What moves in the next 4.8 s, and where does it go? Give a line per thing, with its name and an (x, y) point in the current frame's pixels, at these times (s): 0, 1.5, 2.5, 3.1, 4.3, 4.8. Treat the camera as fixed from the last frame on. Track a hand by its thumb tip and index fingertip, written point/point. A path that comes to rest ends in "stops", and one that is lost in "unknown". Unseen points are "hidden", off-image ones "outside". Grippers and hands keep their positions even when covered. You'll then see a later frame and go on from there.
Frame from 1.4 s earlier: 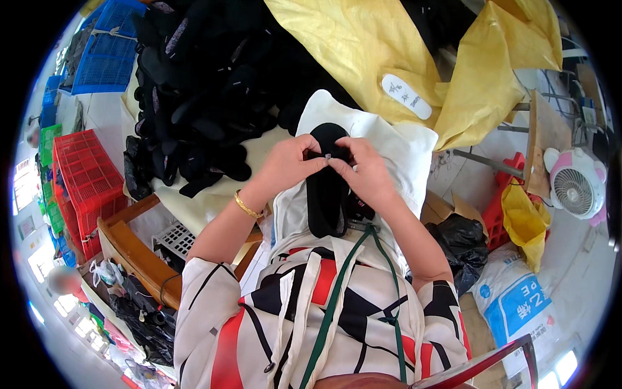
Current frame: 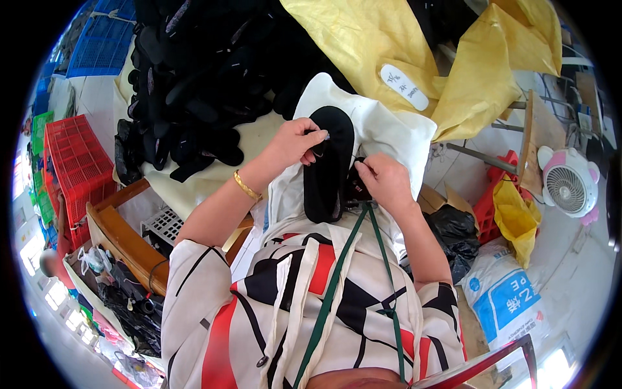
needle with black thread: hidden hidden (332, 153) (331, 149) (336, 137) (382, 121)
left hand: (326, 133)/(321, 140) (340, 148)/(324, 136) (323, 138)/(313, 143) (326, 137)/(320, 143) stops
right hand: (360, 167)/(369, 172) (352, 285)/(358, 283) (337, 164)/(335, 160) (335, 160)/(341, 159) (343, 142)/(346, 138) (385, 124)/(377, 131)

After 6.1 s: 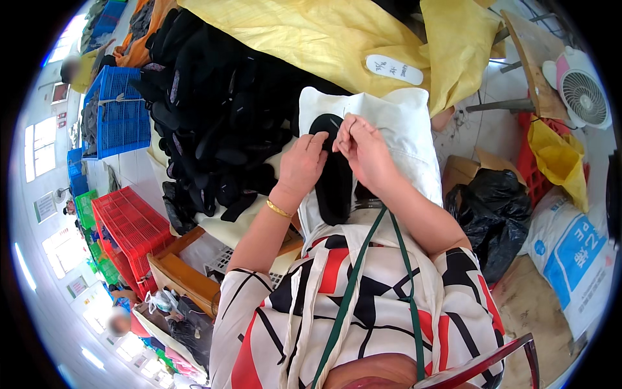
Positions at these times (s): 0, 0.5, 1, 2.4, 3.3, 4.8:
black fabric shoe: (332, 171) (346, 198) (349, 200) (351, 197) (350, 200) (358, 199)
needle with black thread: (344, 119) (384, 172) hidden (409, 158) hidden (408, 149)
left hand: (324, 153)/(326, 136) (350, 169)/(361, 158) (367, 177)/(359, 180) (359, 173)/(347, 174) (370, 177)/(362, 182) (366, 176)/(363, 175)
right hand: (350, 118)/(344, 132) (381, 166)/(378, 176) (391, 202)/(388, 194) (413, 162)/(414, 160) (391, 242)/(388, 237) (410, 155)/(409, 158)

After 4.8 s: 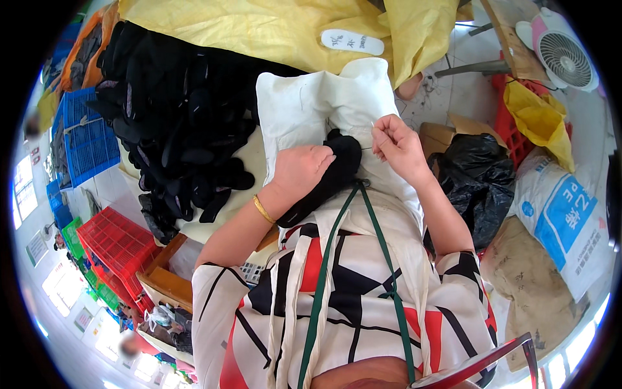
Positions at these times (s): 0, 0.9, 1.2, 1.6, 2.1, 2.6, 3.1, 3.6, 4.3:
metal thread snips: (360, 182) (360, 182) hidden hidden hidden (363, 186) (353, 163) (350, 163) hidden
needle with black thread: (372, 124) (359, 131) (362, 136) (366, 142) (371, 149) (368, 151) (369, 145) (370, 146) hidden
right hand: (374, 131)/(375, 134) (358, 159)/(365, 155) (351, 190)/(371, 183) (358, 189)/(371, 183) (352, 190)/(371, 185) (365, 188)/(367, 177) (349, 169)/(360, 162) (345, 169)/(358, 166) (389, 137)/(390, 136)

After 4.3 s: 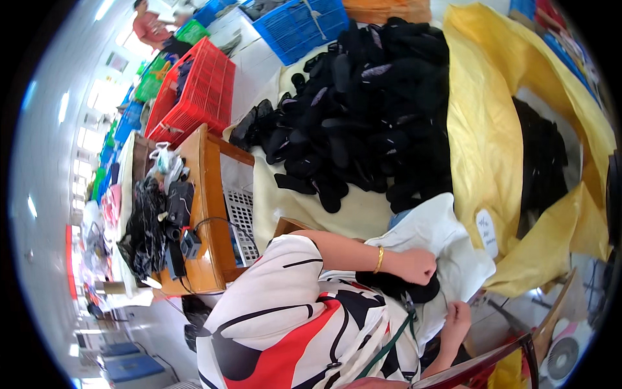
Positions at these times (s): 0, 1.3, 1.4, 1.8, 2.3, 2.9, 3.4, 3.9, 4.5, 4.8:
black fabric shoe: (400, 285) (428, 256) (426, 257) (427, 258) (430, 258) (528, 197) hidden hidden hidden hidden
small black bow: hidden hidden hidden hidden hidden hidden hidden (428, 256) (426, 269) (421, 273)
needle with black thread: hidden (465, 290) (464, 290) (464, 290) (465, 293) (504, 266) (467, 271) (446, 271) (444, 270) (433, 279)
left hand: (423, 279)/(421, 277) (428, 268)/(432, 264) (423, 271)/(431, 265) (425, 261)/(427, 260) (420, 254)/(424, 255) (425, 237)/(424, 239) (424, 270)/(428, 267) (427, 253)/(424, 250) (420, 271)/(425, 268) (415, 270)/(425, 268)
right hand: (453, 305)/(454, 305) (444, 271)/(444, 281) (444, 270)/(440, 281) (442, 272)/(439, 276) (439, 279)/(443, 275) (527, 250)/(510, 244) (467, 276)/(459, 275) (442, 275)/(441, 273) (433, 280)/(437, 277) (437, 287)/(436, 284)

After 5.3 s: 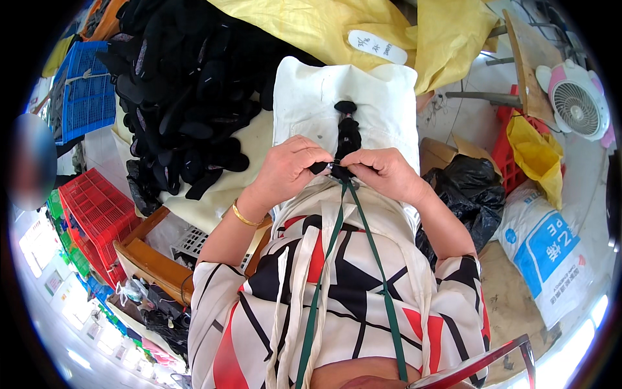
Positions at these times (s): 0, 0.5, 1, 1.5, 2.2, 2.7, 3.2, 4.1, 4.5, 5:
small black bow: (329, 166) (331, 178) (334, 180) (331, 176) (333, 175) (327, 155) (331, 159) stops
metal thread snips: hidden hidden hidden hidden hidden (343, 174) (355, 159) (354, 161) (350, 164) (344, 167)
needle with black thread: (337, 162) (338, 173) hidden hidden (357, 144) hidden hidden hidden hidden (352, 145)
left hand: (319, 165)/(327, 158) (328, 184)/(333, 173) (332, 188)/(334, 177) (333, 185)/(332, 172) (330, 180)/(327, 171) (320, 157)/(317, 152) (329, 166)/(323, 159) (332, 168)/(326, 161) (331, 167)/(326, 160) (334, 166)/(335, 158)
right hand: (354, 169)/(346, 164) (347, 177)/(342, 177) (340, 178)/(338, 170) (345, 179)/(341, 174) (360, 142)/(358, 148) (352, 187)/(358, 183) (363, 166)/(359, 156) (361, 167)/(354, 159) (350, 181)/(351, 170) (358, 150)/(355, 157)

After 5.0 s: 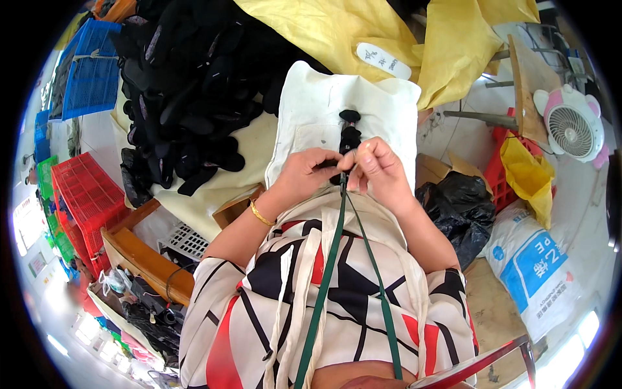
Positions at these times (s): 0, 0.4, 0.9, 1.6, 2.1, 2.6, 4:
black fabric shoe: hidden hidden hidden hidden (292, 101) (274, 131) (307, 140)
small black bow: (331, 163) (328, 158) (318, 128) (422, 115) (413, 112) (351, 116) (338, 166)
needle with black thread: (358, 151) (400, 132) (352, 122) (415, 123) (411, 116) hidden (333, 157)
left hand: (335, 171)/(337, 163) (326, 165)/(329, 157) (326, 134)/(326, 130) (287, 106)/(288, 104) (292, 116)/(288, 116) (274, 102)/(270, 116) (310, 134)/(315, 131)
right hand: (363, 155)/(359, 162) (416, 126)/(413, 125) (355, 131)/(354, 122) (429, 117)/(426, 118) (422, 114)/(420, 116) (367, 123)/(361, 122) (336, 163)/(337, 157)

